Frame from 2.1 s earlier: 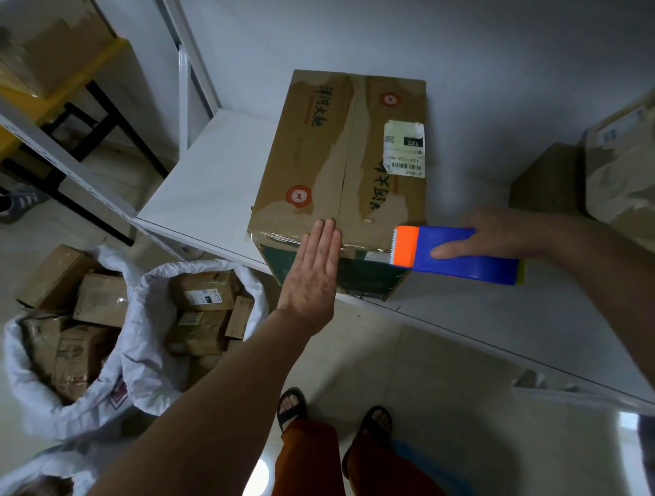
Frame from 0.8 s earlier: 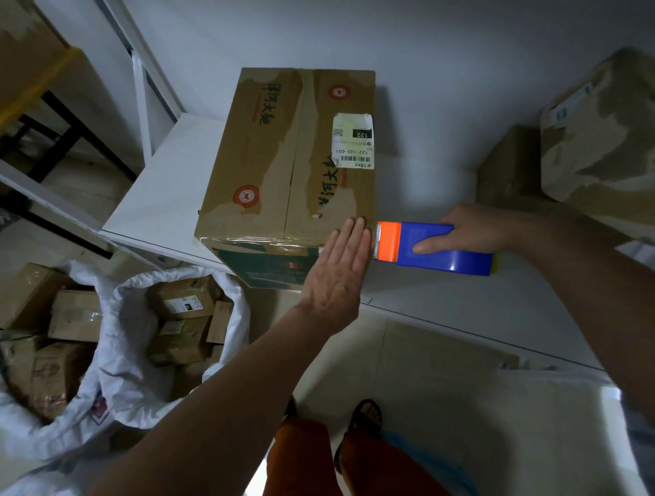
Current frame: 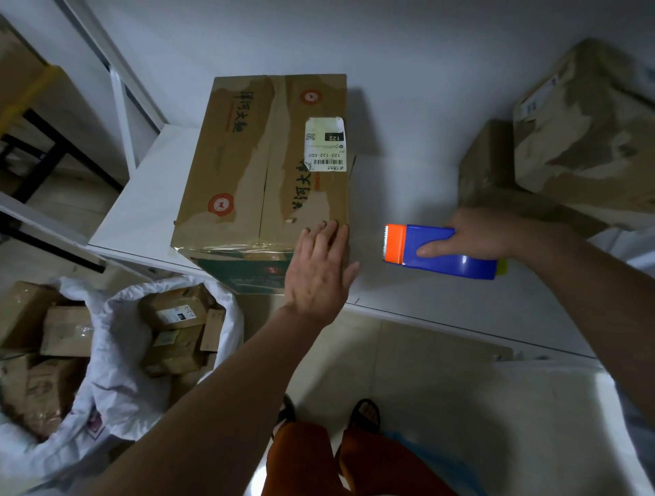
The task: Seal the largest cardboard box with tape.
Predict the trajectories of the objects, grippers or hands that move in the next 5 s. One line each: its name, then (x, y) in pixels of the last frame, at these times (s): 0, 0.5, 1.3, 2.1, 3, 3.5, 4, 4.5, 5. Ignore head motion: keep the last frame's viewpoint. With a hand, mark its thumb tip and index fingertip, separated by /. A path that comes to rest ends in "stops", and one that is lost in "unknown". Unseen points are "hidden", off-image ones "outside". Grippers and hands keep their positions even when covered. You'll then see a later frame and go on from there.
blue and orange tape dispenser: (442, 251) (409, 252) (406, 279) (394, 270) (388, 277) stops
left hand: (359, 259)/(341, 225) (348, 247)/(349, 215) (334, 265)/(331, 230) (329, 275)/(332, 232) (320, 286)/(313, 221) (256, 262)/(228, 206) (255, 266)/(235, 215) (292, 244)/(288, 202) (227, 247)/(236, 213)
right hand: (414, 252)/(460, 250) (383, 245)/(415, 239) (396, 295)/(398, 287) (376, 277)/(372, 271) (336, 211)/(339, 199) (235, 205)/(253, 175) (281, 210)/(305, 182) (300, 204)/(318, 177) (274, 226)/(294, 195)

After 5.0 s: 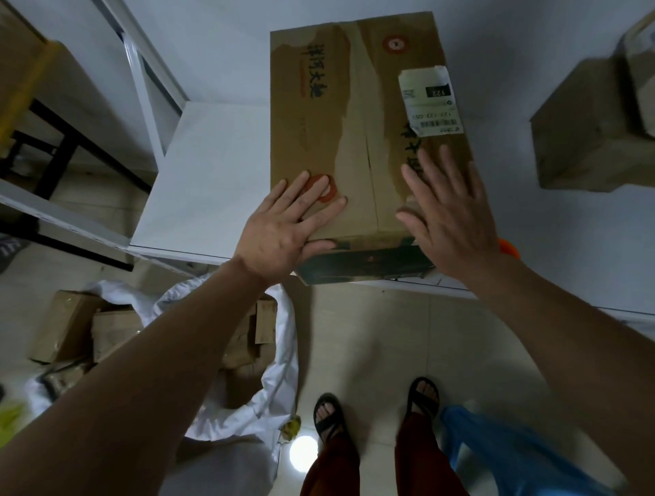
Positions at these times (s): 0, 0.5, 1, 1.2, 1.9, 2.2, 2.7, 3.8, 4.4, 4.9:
large printed cardboard box with white label: (370, 148) (370, 148) (370, 148) (370, 148) (370, 148) (370, 148) (331, 156) (313, 151) (339, 153) (335, 136)
left hand: (336, 240)/(339, 197) (335, 242)/(328, 193) (269, 192)/(269, 176) (338, 194)/(314, 159) (432, 227)/(382, 173) (498, 223)/(426, 155) (416, 259)/(383, 176) (400, 215)/(372, 149) (359, 264)/(351, 194) (448, 237)/(376, 177)
right hand: (396, 210)/(408, 169) (356, 243)/(347, 181) (389, 238)/(375, 186) (389, 239)/(377, 186) (475, 241)/(459, 162) (480, 207)/(440, 156) (453, 211)/(412, 180) (436, 131)/(450, 107) (438, 220)/(447, 230) (431, 121)/(467, 85)

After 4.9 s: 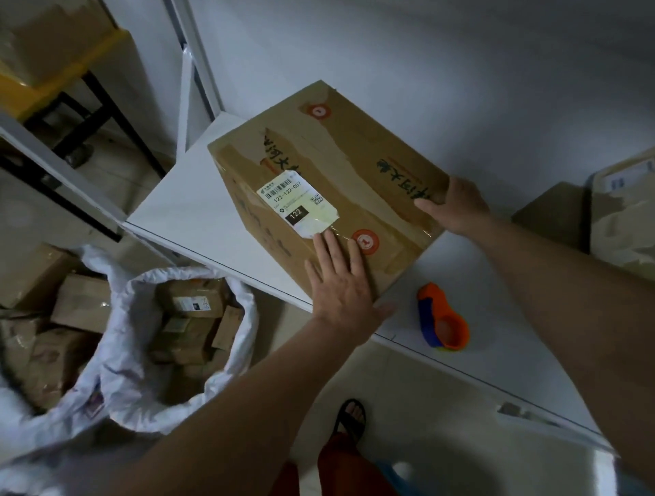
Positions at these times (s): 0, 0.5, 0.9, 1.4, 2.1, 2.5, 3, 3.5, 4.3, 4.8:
large printed cardboard box with white label: (330, 189) (376, 213) (367, 209) stops
blue and orange tape dispenser: (441, 318) (441, 318) (441, 318) (443, 340) (445, 334) (444, 349) (426, 367) (364, 361) (332, 304) (334, 292)
left hand: (397, 301)/(351, 233) (332, 301)/(348, 233) (344, 295)/(367, 247) (381, 381)/(419, 364) (390, 378)/(382, 360) (386, 372)/(381, 346) (371, 344)/(408, 324) (305, 344)/(319, 334) (270, 275)/(271, 275) (254, 260)/(254, 258)
right hand: (411, 201)/(450, 180) (429, 245)/(474, 242) (408, 272)/(440, 270) (445, 339)/(455, 354) (431, 361)/(447, 348) (452, 382)/(451, 381) (454, 438)/(444, 421) (371, 427)/(364, 419) (295, 340)/(315, 335) (298, 313)/(314, 321)

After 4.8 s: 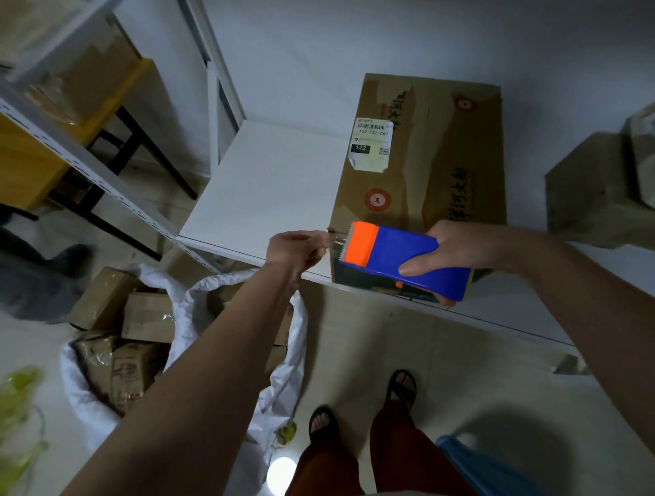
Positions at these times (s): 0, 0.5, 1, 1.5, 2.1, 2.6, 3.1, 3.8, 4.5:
blue and orange tape dispenser: (405, 262) (395, 236) (396, 233) (395, 235) (441, 240) (485, 248) (493, 248) (540, 255) (577, 263)
left hand: (330, 242)/(331, 240) (314, 223)/(321, 221) (323, 236)/(289, 233) (314, 252)/(336, 221) (352, 254)/(363, 211) (341, 264)/(361, 213) (396, 273)/(409, 225) (431, 283)/(452, 232) (457, 283)/(483, 232)
right hand: (399, 274)/(409, 281) (369, 234)/(397, 251) (370, 233)/(398, 246) (366, 227)/(397, 246) (408, 230)/(444, 245) (454, 242)/(483, 258) (454, 238)/(488, 251) (504, 253)/(530, 267) (554, 262)/(561, 281)

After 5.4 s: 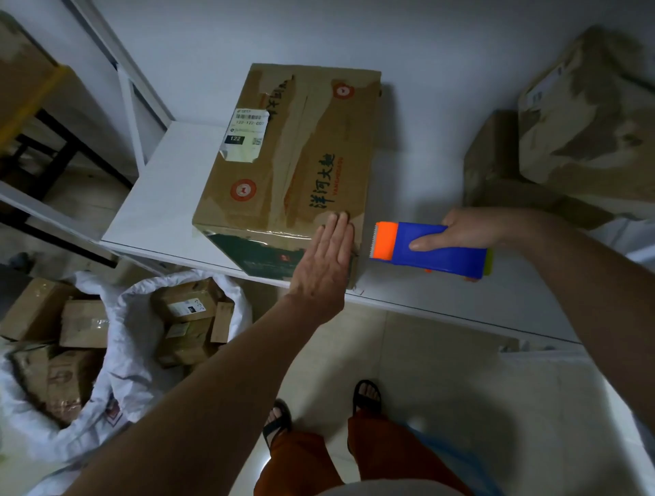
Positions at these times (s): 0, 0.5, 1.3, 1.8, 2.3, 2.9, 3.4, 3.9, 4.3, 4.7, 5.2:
blue and orange tape dispenser: (431, 248) (461, 250) (423, 270) (405, 271) (397, 267) (373, 272) stops
left hand: (332, 268)/(348, 217) (340, 277)/(340, 221) (335, 265)/(335, 220) (330, 260)/(337, 224) (332, 268)/(338, 226) (317, 285)/(317, 221) (292, 236)/(284, 191) (261, 247)/(270, 196) (251, 230)/(257, 196) (237, 234)/(233, 186) (263, 228)/(261, 181)
right hand: (408, 246)/(432, 265) (436, 251)/(468, 267) (411, 269)/(429, 280) (395, 273)/(395, 272) (374, 282)/(369, 278) (349, 219)/(347, 215) (294, 220)/(318, 194) (269, 232)/(290, 195) (247, 235)/(269, 183) (246, 235)/(267, 185) (275, 235)/(281, 185)

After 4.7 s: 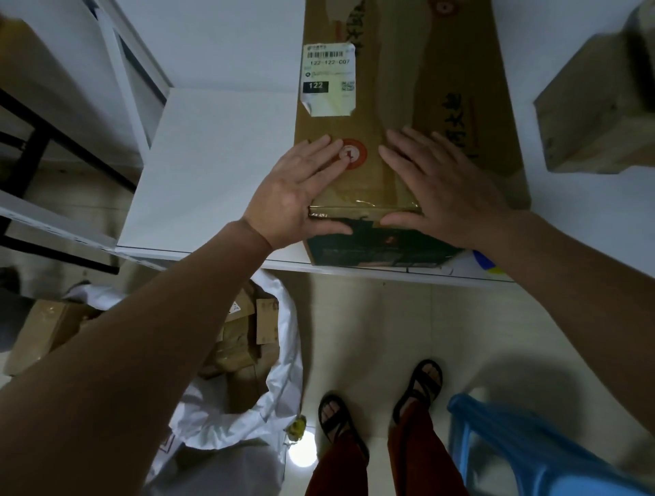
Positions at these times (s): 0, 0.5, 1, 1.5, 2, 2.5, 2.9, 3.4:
large printed cardboard box with white label: (404, 123) (404, 123) (404, 123) (404, 123) (404, 123) (403, 115) (412, 97) (416, 77)
left hand: (352, 220)/(338, 154) (400, 207)/(379, 143) (427, 234)/(425, 151) (357, 226)/(324, 170) (345, 187)/(318, 159) (330, 172)/(297, 164) (391, 167)/(326, 137) (390, 142)/(331, 100)
right hand: (379, 219)/(386, 147) (414, 215)/(409, 145) (483, 203)/(485, 150) (452, 209)/(478, 168) (478, 170)/(524, 152) (471, 194)/(509, 148) (510, 181)/(507, 138) (515, 152)/(516, 111)

